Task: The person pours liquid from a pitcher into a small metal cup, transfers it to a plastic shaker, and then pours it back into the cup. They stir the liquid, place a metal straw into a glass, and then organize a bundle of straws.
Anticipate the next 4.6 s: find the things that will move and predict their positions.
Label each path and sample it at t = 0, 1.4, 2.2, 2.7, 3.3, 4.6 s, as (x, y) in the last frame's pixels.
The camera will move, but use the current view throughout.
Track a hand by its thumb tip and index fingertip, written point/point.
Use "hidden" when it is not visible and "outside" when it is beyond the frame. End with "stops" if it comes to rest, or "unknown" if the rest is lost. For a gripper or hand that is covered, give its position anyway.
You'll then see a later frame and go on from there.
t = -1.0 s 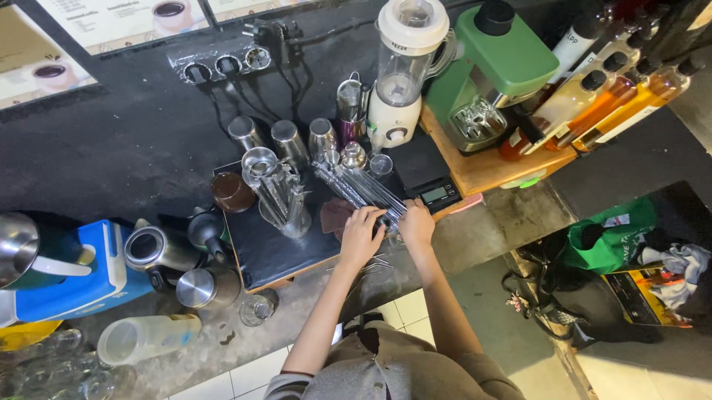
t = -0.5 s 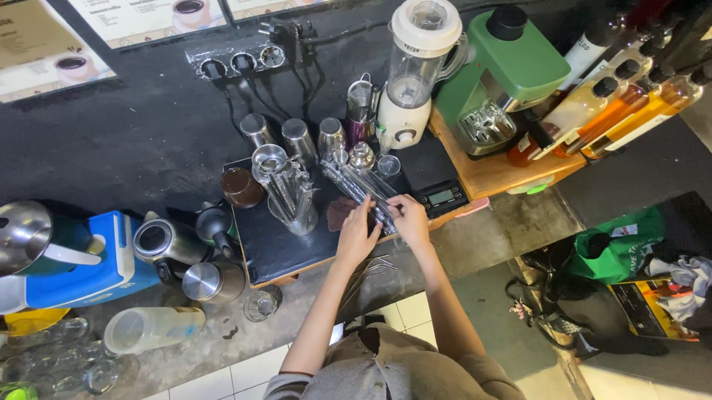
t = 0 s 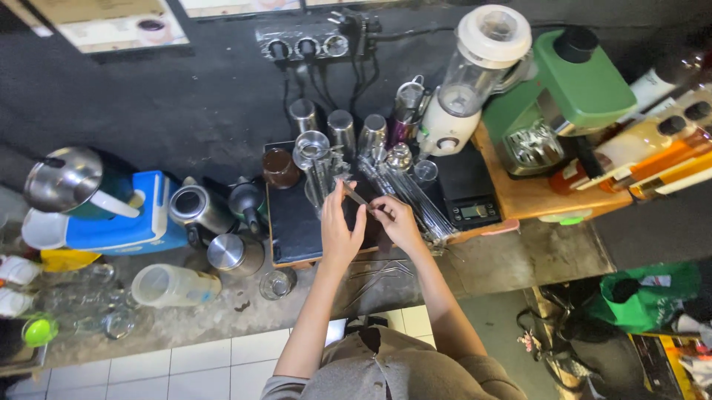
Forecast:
plastic-wrapped straw: hidden (386, 188) (368, 172) (332, 198) (316, 186) hidden
left hand: (362, 206)/(338, 178) (397, 223)/(401, 214) (384, 202)/(355, 169) (333, 205)/(320, 183) (316, 208)/(312, 188) (405, 229)/(408, 215)
right hand: (374, 211)/(373, 204) (407, 211)/(406, 207) (389, 204)/(388, 198) (348, 204)/(347, 200) (325, 205)/(324, 196) (408, 223)/(411, 221)

